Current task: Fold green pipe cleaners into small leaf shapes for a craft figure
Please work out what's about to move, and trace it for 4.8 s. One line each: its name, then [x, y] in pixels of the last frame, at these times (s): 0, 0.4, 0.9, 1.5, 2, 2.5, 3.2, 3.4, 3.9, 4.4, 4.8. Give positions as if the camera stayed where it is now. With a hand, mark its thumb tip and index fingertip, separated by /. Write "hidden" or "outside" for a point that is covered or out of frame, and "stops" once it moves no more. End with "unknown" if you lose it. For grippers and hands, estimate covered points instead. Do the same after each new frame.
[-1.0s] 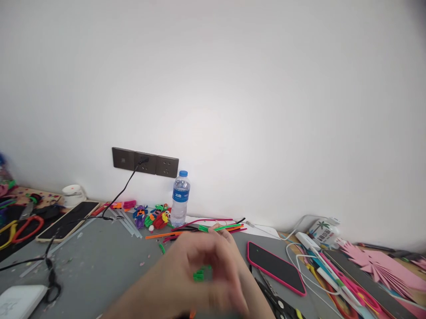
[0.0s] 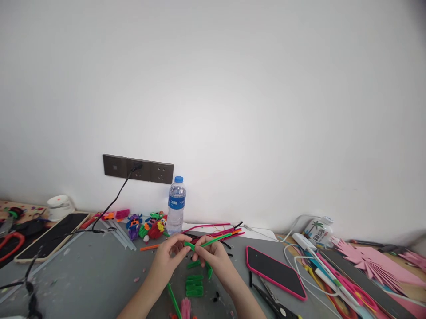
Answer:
green pipe cleaner: [212, 240] [210, 236] [209, 237] [211, 239] [211, 235] [215, 235] [204, 246] [200, 240] [203, 246] [203, 241] [200, 245]
folded green pipe cleaner: [190, 245] [194, 245] [191, 245] [194, 247] [196, 251] [194, 244] hidden hidden hidden hidden hidden
left hand: [188, 245]/[191, 242] [187, 244]/[191, 244] [187, 244]/[189, 241] [187, 245]/[189, 246] [191, 252]/[193, 254] [194, 255]/[194, 257] [189, 240]/[188, 243] [188, 239]/[186, 241] [187, 239]/[184, 244] [193, 249]/[187, 256] [199, 266]/[192, 269]
right hand: [194, 243]/[195, 251] [201, 239]/[197, 243] [201, 240]/[198, 245] [201, 242]/[199, 246] [203, 239]/[202, 245] [203, 240]/[203, 244] [194, 247]/[194, 249] [198, 244]/[197, 243] [195, 245]/[196, 248] [199, 245]/[198, 246] [197, 259]/[198, 249]

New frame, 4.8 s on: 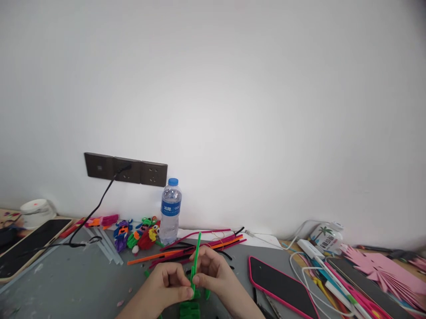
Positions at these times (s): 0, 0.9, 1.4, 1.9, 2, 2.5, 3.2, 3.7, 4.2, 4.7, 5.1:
green pipe cleaner: [196, 261] [201, 259] [193, 261] [184, 258] [184, 258] [192, 272] [198, 265] [198, 260] [198, 260] [192, 255] [180, 255]
left hand: [195, 289]/[186, 291] [185, 262]/[183, 264] [183, 257]/[182, 257] [177, 250]/[175, 255] [178, 250]/[175, 255] [193, 278]/[172, 274] [191, 265]/[191, 274] [191, 272]/[189, 271] [191, 270]/[192, 274] [180, 252]/[183, 255] [180, 257]/[179, 257]
right hand: [192, 282]/[194, 266] [195, 258]/[196, 261] [189, 259]/[190, 267] [189, 259]/[191, 260] [189, 261]/[191, 262] [196, 267]/[197, 267] [198, 261]/[203, 260] [196, 261]/[203, 258] [197, 259]/[200, 254] [197, 258]/[197, 261] [190, 268]/[181, 269]

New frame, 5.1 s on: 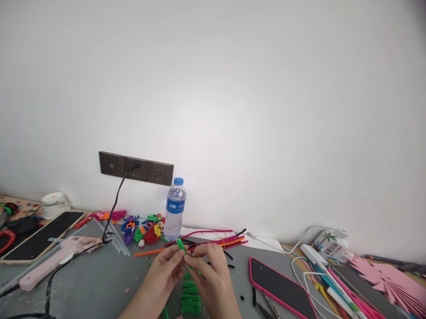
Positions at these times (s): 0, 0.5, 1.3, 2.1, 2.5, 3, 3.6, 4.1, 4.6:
green pipe cleaner: [183, 249] [184, 254] [196, 269] [195, 256] [194, 267] [193, 275] [189, 271] [191, 260] [191, 262]
left hand: [183, 251]/[182, 251] [183, 250]/[182, 254] [195, 271]/[188, 273] [185, 256]/[186, 263] [184, 266]/[188, 269] [180, 281]/[190, 278] [184, 277]/[191, 269] [192, 258]/[189, 264] [192, 259]/[186, 266]
right hand: [192, 261]/[184, 262] [190, 261]/[187, 265] [194, 282]/[196, 266] [189, 255]/[191, 259] [198, 268]/[196, 270] [198, 274]/[193, 279] [197, 273]/[192, 275] [191, 258]/[194, 265] [190, 262]/[193, 264]

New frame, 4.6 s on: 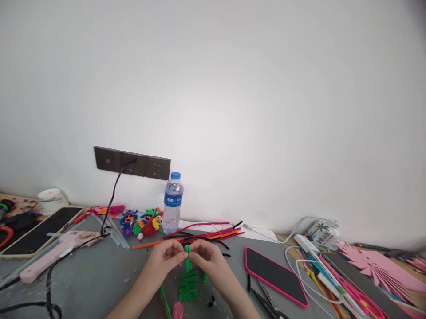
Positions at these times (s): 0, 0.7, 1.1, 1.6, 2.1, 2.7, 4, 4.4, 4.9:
folded green pipe cleaner: hidden hidden hidden [185, 267] [185, 267] [186, 266] [189, 247] [189, 247] [188, 243]
green pipe cleaner: [164, 300] [162, 287] [178, 271] [191, 247] [209, 242] [211, 233] [206, 238] [207, 238] [203, 235]
left hand: [189, 250]/[183, 257] [167, 295]/[171, 282] [164, 265]/[169, 268] [179, 252]/[181, 247] [182, 249]/[185, 251] [178, 263]/[182, 265] [182, 249]/[186, 243] [180, 249]/[183, 248] [178, 246]/[182, 246]
right hand: [187, 253]/[190, 254] [196, 258]/[190, 257] [198, 251]/[194, 251] [193, 239]/[186, 248] [193, 241]/[192, 246] [213, 228]/[204, 231] [201, 234]/[201, 240] [201, 235]/[201, 241] [213, 228]/[206, 245]

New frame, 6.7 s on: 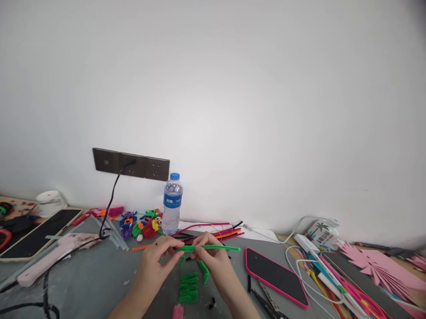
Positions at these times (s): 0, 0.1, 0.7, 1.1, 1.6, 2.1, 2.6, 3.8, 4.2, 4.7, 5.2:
folded green pipe cleaner: [188, 249] [189, 249] [189, 250] [190, 256] [192, 265] [186, 249] [179, 258] hidden hidden hidden hidden
green pipe cleaner: [208, 247] [208, 246] [209, 245] [208, 247] [205, 248] [216, 234] [211, 237] [198, 253] [201, 245] [202, 246] [197, 249]
left hand: [180, 249]/[183, 246] [181, 249]/[183, 248] [179, 246]/[182, 252] [179, 250]/[182, 255] [183, 254]/[185, 262] [179, 247]/[179, 251] [177, 252]/[181, 253] [195, 278]/[186, 287] [188, 257]/[187, 258] [183, 251]/[184, 257] [182, 245]/[180, 240]
right hand: [194, 245]/[201, 251] [194, 245]/[200, 250] [199, 245]/[196, 250] [201, 252]/[198, 258] [201, 263]/[198, 269] [211, 234]/[210, 238] [205, 238]/[204, 241] [194, 253]/[192, 255] [198, 245]/[201, 246] [197, 245]/[201, 246] [193, 245]/[196, 250]

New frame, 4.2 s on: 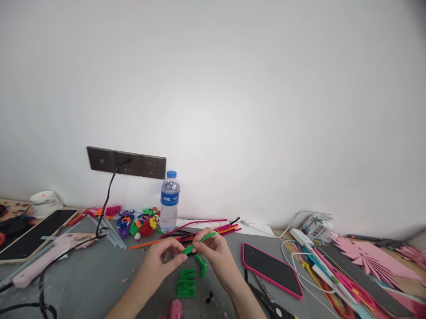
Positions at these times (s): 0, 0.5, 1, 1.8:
green pipe cleaner: [198, 242] [199, 243] [194, 246] [180, 247]
left hand: [185, 254]/[184, 255] [181, 248]/[181, 254] [179, 242]/[177, 238] [181, 244]/[174, 243]
right hand: [195, 242]/[198, 242] [194, 242]/[198, 242] [190, 241]/[193, 247] [182, 251]/[183, 250]

